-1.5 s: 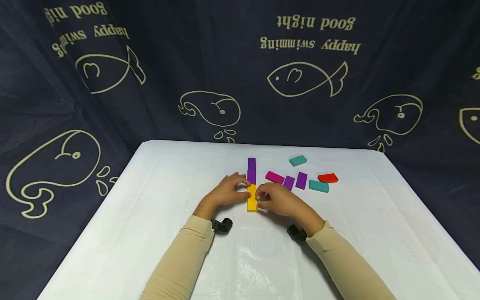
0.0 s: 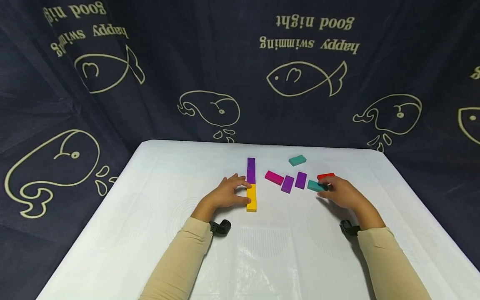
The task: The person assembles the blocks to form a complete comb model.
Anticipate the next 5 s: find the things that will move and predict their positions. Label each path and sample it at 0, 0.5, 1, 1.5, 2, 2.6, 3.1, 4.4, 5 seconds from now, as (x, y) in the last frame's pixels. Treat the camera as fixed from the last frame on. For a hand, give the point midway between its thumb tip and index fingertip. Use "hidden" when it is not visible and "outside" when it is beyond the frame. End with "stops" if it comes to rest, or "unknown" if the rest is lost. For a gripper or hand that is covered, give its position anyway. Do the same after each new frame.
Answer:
teal block: (317, 187) (312, 192) (311, 193) (310, 194) (308, 194) (302, 194) (297, 194) (267, 211) (261, 223)
right hand: (319, 189) (315, 192) (313, 194) (313, 195) (312, 194) (306, 196) (301, 196) (270, 213) (263, 225)

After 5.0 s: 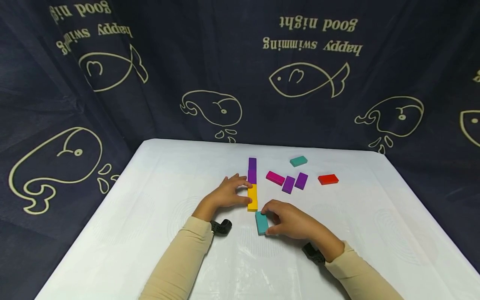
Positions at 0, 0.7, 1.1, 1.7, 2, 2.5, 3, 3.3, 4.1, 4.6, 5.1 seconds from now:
teal block: (262, 223) (258, 223) (253, 221) stops
right hand: (264, 225) (262, 225) (256, 224) (256, 223) (256, 223) (269, 207) (294, 183) (302, 180) stops

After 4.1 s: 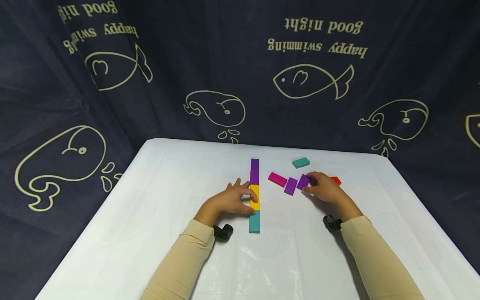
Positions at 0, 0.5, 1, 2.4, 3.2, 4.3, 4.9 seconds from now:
purple block: (303, 182) (303, 182) (302, 180) (272, 217) (262, 243) (255, 244) (254, 244)
right hand: (306, 183) (306, 182) (306, 181) (274, 220) (265, 244) (259, 249) (257, 248)

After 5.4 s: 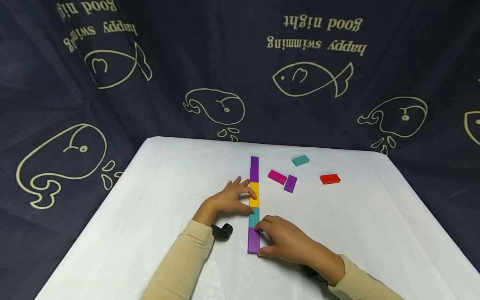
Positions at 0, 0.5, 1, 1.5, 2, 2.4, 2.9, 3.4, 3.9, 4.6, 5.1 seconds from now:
magenta block: (277, 177) (277, 177) (277, 177) (277, 177) (277, 177) (277, 177) (276, 176) (276, 176) (276, 175) (271, 166) (267, 164)
left hand: (254, 208) (254, 208) (254, 198) (254, 192) (256, 189) (256, 180) (259, 173) (258, 175) stops
right hand: (257, 244) (257, 244) (258, 241) (276, 205) (284, 186) (281, 176) (277, 175) (276, 177) (276, 176) (272, 166) (268, 163)

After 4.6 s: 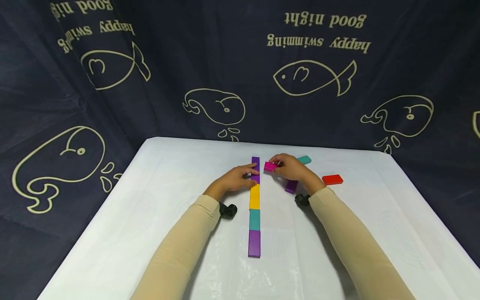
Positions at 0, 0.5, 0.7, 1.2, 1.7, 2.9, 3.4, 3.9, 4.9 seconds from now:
right hand: (272, 167) (269, 164) (268, 165) (267, 163) (267, 162) (288, 172) (293, 183) stops

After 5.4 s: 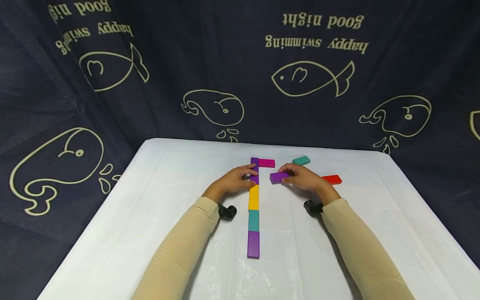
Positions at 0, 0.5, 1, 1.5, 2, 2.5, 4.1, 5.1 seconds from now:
purple block: (279, 178) (273, 174) (269, 172) stops
teal block: (301, 161) (301, 161) (301, 161) (301, 161) (301, 161) (301, 161) (299, 164) (289, 164)
right hand: (282, 177) (276, 174) (271, 172) (269, 173) (268, 173) (280, 164) (302, 162) (292, 164)

